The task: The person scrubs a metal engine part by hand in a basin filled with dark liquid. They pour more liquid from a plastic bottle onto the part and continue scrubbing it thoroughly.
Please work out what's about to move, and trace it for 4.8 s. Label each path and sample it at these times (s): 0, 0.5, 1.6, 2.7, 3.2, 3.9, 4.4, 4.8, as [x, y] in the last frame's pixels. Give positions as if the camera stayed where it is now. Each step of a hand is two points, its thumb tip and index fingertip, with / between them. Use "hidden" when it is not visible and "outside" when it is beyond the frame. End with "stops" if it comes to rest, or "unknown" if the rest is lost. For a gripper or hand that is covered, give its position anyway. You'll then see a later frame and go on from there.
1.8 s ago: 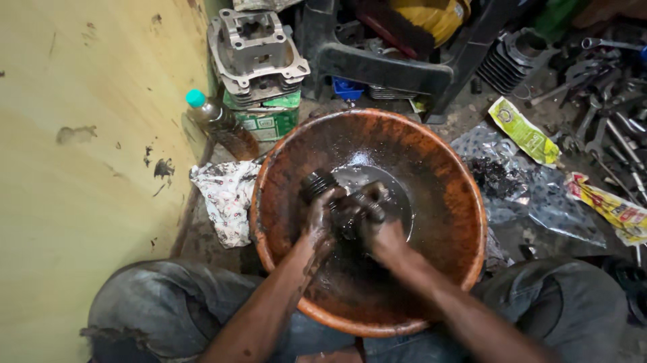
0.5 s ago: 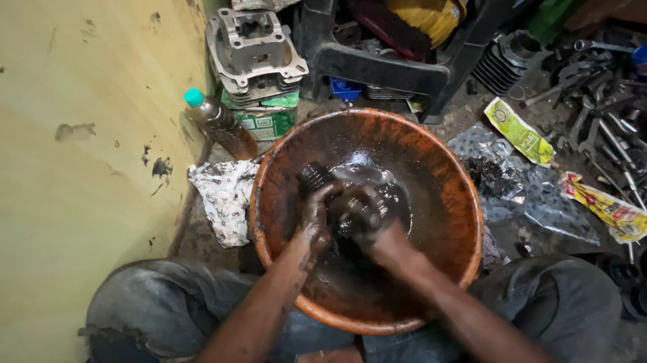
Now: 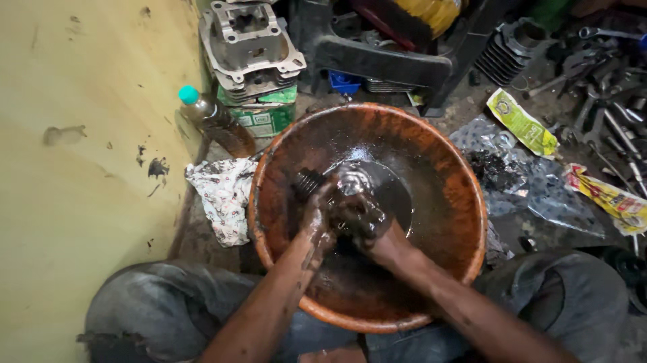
black ribbed cylindrical engine part: [319, 193] [319, 194] [320, 192] [337, 197] [334, 198] [332, 183] [327, 183] [320, 189]
dark oil-soaked scrubbing rag: [351, 210] [351, 213] [359, 201] [381, 193] [389, 185] [402, 204] [386, 192] [363, 206]
left hand: [333, 179]/[349, 180] [329, 175]/[347, 172] [323, 173]/[336, 169] [321, 165]/[341, 168] [320, 169]/[341, 173] [313, 168]/[332, 163] [334, 172]/[326, 167] [341, 186]/[326, 177]
right hand: [366, 224]/[346, 205] [366, 217]/[351, 197] [358, 212]/[359, 208] [381, 212]/[376, 187] [395, 200]/[380, 180] [398, 210]/[400, 203] [384, 216]/[381, 216] [365, 207]/[358, 206]

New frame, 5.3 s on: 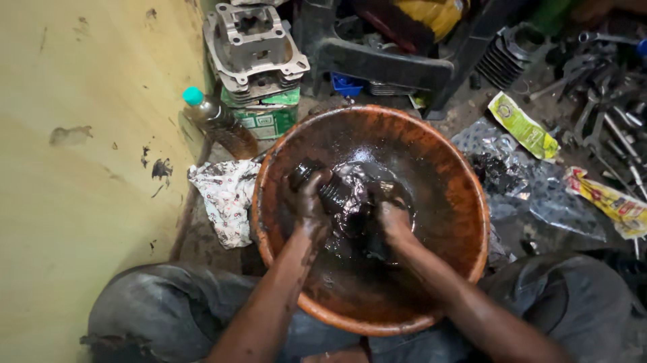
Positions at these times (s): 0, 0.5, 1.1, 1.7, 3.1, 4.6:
dark oil-soaked scrubbing rag: [382, 198] [370, 200] [379, 196] [373, 196] [385, 194] [357, 210]
left hand: [322, 169]/[328, 167] [335, 176]/[340, 172] [325, 169]/[334, 168] [325, 189]/[340, 182] [330, 171]/[334, 173] [338, 181]/[351, 181]
right hand: [376, 198]/[371, 202] [361, 212]/[360, 204] [381, 212]/[377, 209] [370, 205]/[362, 203] [375, 219]/[372, 216] [350, 218]/[348, 208]

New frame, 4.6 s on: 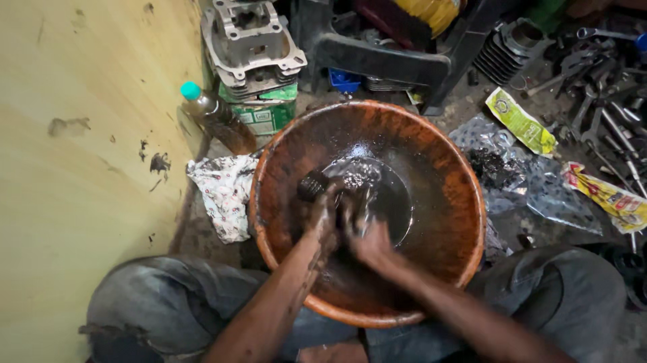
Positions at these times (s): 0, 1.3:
dark oil-soaked scrubbing rag: [356, 209] [371, 191]
right hand: [348, 217]/[347, 207] [371, 206]/[354, 180]

